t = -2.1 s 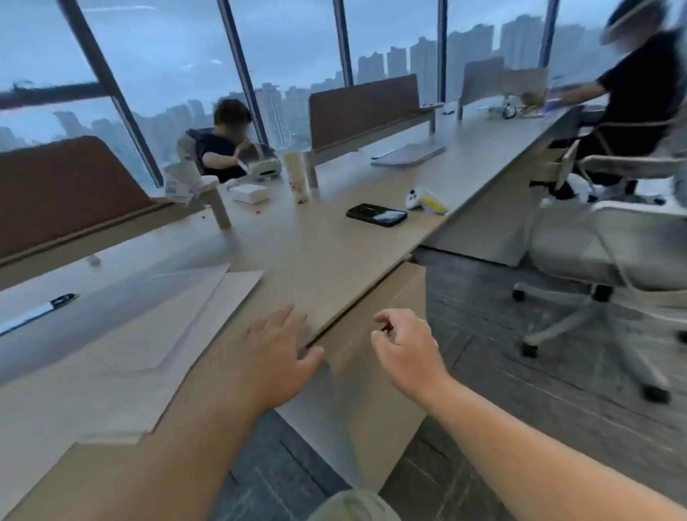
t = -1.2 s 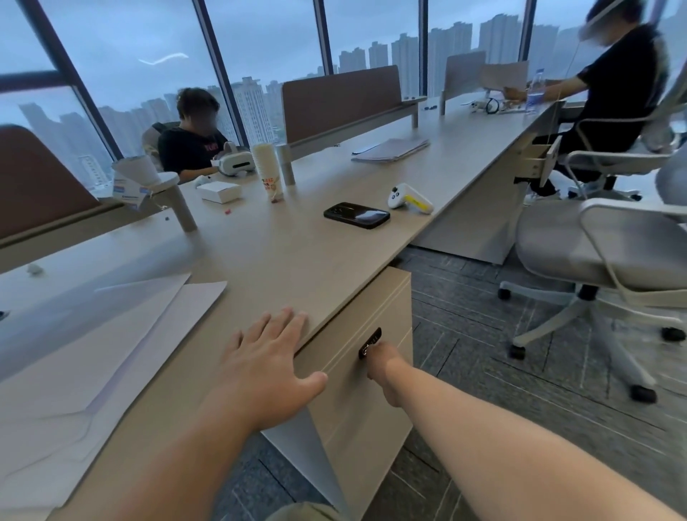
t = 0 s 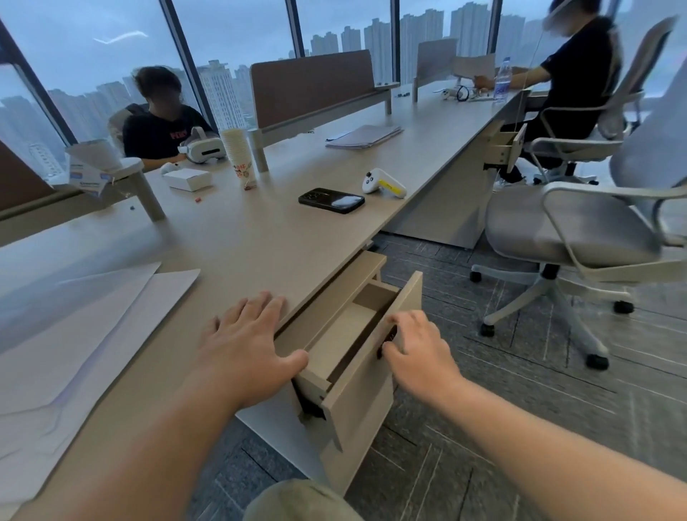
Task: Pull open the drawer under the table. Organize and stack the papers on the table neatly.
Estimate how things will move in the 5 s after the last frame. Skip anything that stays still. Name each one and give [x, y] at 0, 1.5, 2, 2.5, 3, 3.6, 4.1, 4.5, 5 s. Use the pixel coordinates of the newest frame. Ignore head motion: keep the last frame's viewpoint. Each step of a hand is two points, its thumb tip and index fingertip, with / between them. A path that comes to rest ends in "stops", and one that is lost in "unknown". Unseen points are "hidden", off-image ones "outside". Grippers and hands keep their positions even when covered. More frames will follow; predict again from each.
light wooden drawer: [360, 338] [435, 404] [434, 417] [331, 411] hidden hidden hidden hidden hidden
stack of white paper sheets: [32, 392] [32, 392] [32, 392] [32, 392] [32, 392] outside outside outside outside
left hand: [306, 345]/[281, 286] [267, 435]/[240, 337] [261, 440]/[240, 346] outside outside outside outside outside outside
right hand: [389, 340]/[385, 320] [499, 439]/[525, 461] [481, 451]/[510, 462] [33, 476]/[49, 459] outside outside outside outside outside

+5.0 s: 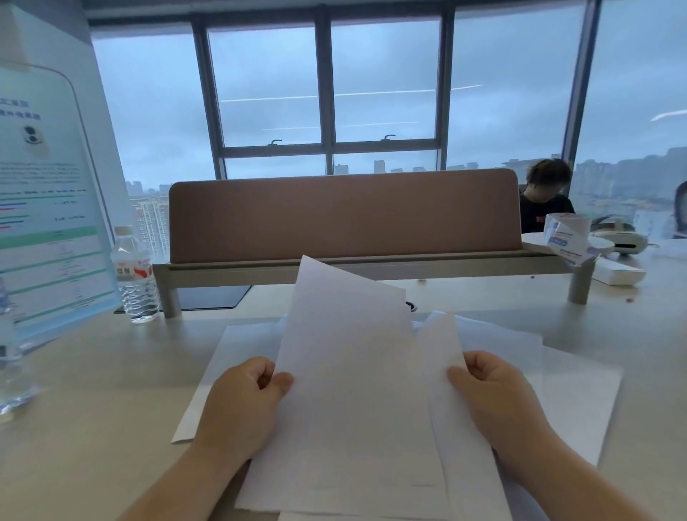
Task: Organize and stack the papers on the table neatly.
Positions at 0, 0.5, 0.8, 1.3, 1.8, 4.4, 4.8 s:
stack of white paper sheets: [360, 392] [344, 381] [372, 406] [398, 372] [423, 354] hidden [368, 296]
left hand: [286, 375]/[262, 399] [272, 364]/[277, 383] [301, 381]/[297, 401] [291, 358]/[292, 384] [305, 379]/[298, 361] unknown
right hand: [449, 373]/[440, 374] [433, 392]/[425, 392] [435, 403]/[424, 391] [463, 385]/[448, 366] [481, 383]/[469, 355] unknown

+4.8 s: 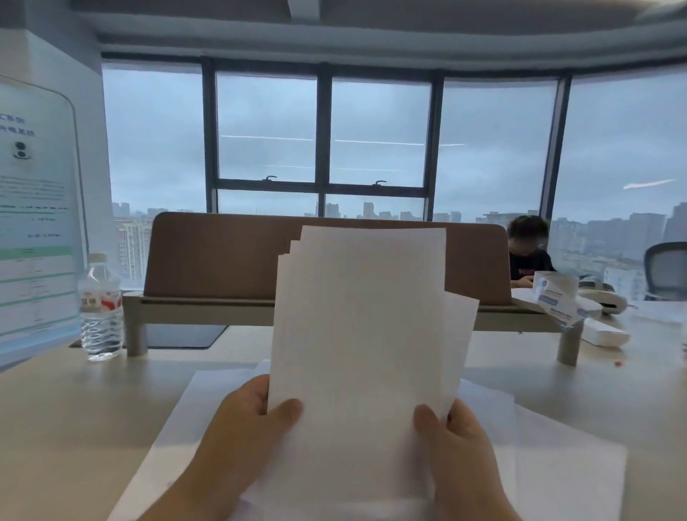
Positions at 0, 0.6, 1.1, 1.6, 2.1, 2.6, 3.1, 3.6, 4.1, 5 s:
stack of white paper sheets: [363, 365] [359, 363] [348, 349] [344, 329] [343, 335] [343, 334] [344, 333] [362, 351] [412, 371] [338, 429]
left hand: [293, 405]/[303, 394] [288, 404]/[300, 401] [282, 423]/[295, 402] [271, 393]/[278, 401] [272, 390]/[282, 398] [273, 389]/[283, 399] [273, 388]/[284, 395] [284, 426]/[300, 396] [291, 460]/[246, 428] [254, 418]/[255, 428]
right hand: [419, 419]/[410, 407] [413, 428]/[401, 409] [406, 437]/[395, 405] [394, 436]/[391, 415] [400, 433]/[396, 415] [399, 435]/[394, 419] [399, 434]/[393, 417] [422, 421]/[408, 408] [449, 432]/[441, 412] [419, 463]/[399, 447]

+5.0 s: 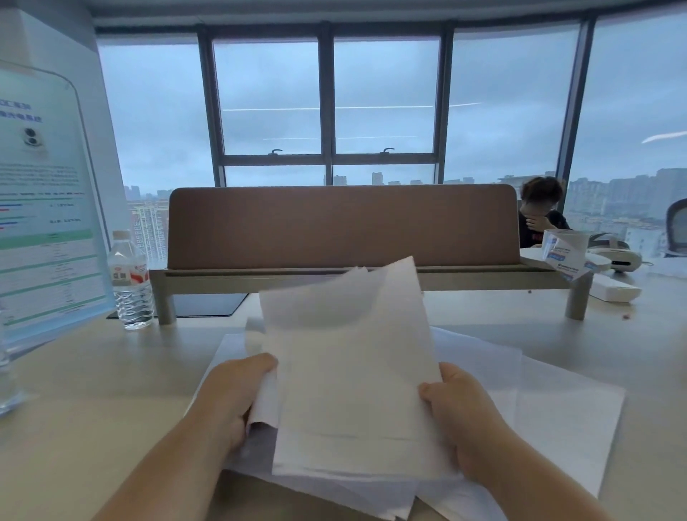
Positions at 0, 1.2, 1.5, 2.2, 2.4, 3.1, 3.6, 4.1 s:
stack of white paper sheets: [354, 376] [353, 394] [338, 356] [292, 311] [307, 321] [346, 417] [367, 415] [418, 355]
left hand: [278, 369]/[280, 378] [292, 385]/[278, 366] [287, 344]/[277, 329] [244, 320]/[233, 305] [252, 334]/[255, 323] [265, 344]/[274, 366] [285, 389]/[295, 388] [290, 396]/[237, 380]
right hand: [428, 402]/[410, 389] [420, 387]/[433, 373] [415, 370]/[446, 348] [400, 380]/[398, 373] [423, 345]/[391, 359] [413, 402]/[411, 404] [434, 392]/[420, 380] [467, 388]/[460, 366]

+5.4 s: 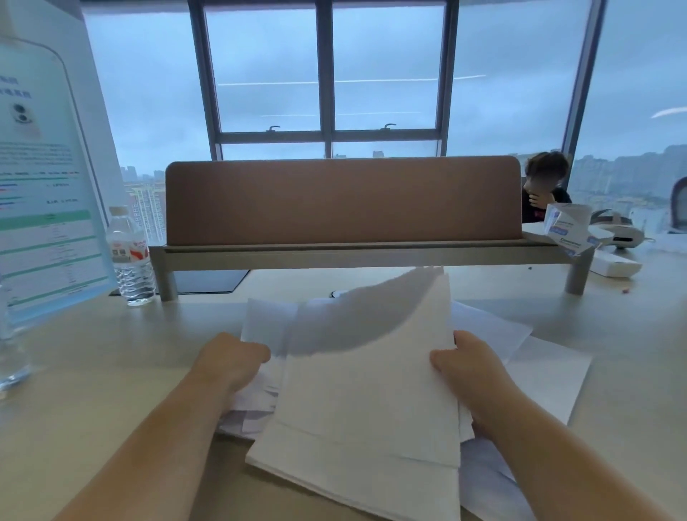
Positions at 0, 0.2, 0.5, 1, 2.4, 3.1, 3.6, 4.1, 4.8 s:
stack of white paper sheets: [370, 387] [349, 392] [353, 390] [339, 394] [327, 378] [301, 308] [349, 335] [381, 321] [373, 336]
left hand: [269, 354]/[252, 361] [281, 351]/[261, 361] [290, 361]/[277, 365] [286, 369]/[280, 364] [274, 363]/[269, 352] [249, 311]/[240, 317] [289, 318]/[288, 306] [309, 337]/[308, 334] [330, 355]/[335, 340]
right hand: [443, 366]/[432, 356] [435, 372]/[419, 352] [431, 371]/[420, 347] [417, 377]/[415, 368] [419, 374]/[422, 350] [438, 328]/[424, 347] [404, 340]/[390, 336] [436, 334]/[428, 309] [401, 346]/[395, 339]

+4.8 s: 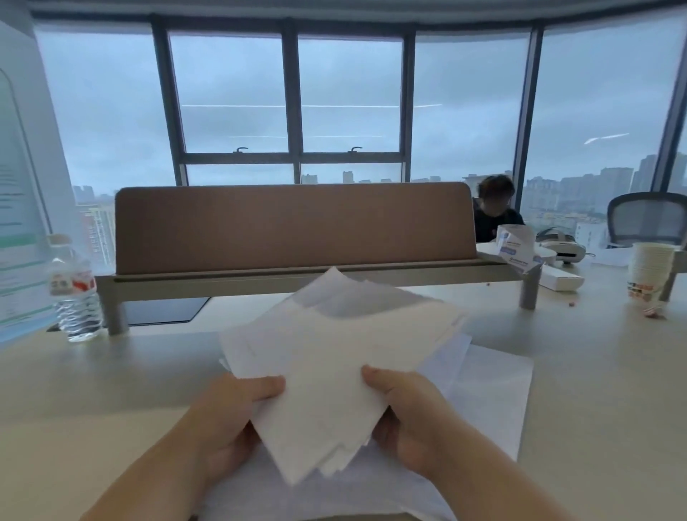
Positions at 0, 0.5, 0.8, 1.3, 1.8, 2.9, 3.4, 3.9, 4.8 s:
stack of white paper sheets: [333, 365] [308, 326] [326, 343] [308, 332] [317, 340] [323, 342] [287, 302] [416, 325] [384, 357]
loose pile of white papers: [386, 462] [386, 462] [386, 462] [386, 462] [386, 462] [386, 462] [386, 462] [386, 462] [321, 495]
left hand: [288, 389]/[294, 371] [223, 340]/[223, 326] [231, 342]/[231, 333] [202, 322]/[201, 315] [226, 336]/[227, 328] [250, 343]/[243, 327] [254, 344]/[259, 332] [258, 376]/[247, 368] [243, 425]/[243, 422]
right hand: [361, 374]/[355, 367] [415, 347]/[413, 334] [424, 338]/[427, 330] [420, 340]/[411, 342] [413, 349]/[423, 323] [400, 348]/[405, 338] [368, 347]/[355, 357] [433, 360]/[438, 334] [428, 375]/[416, 360]

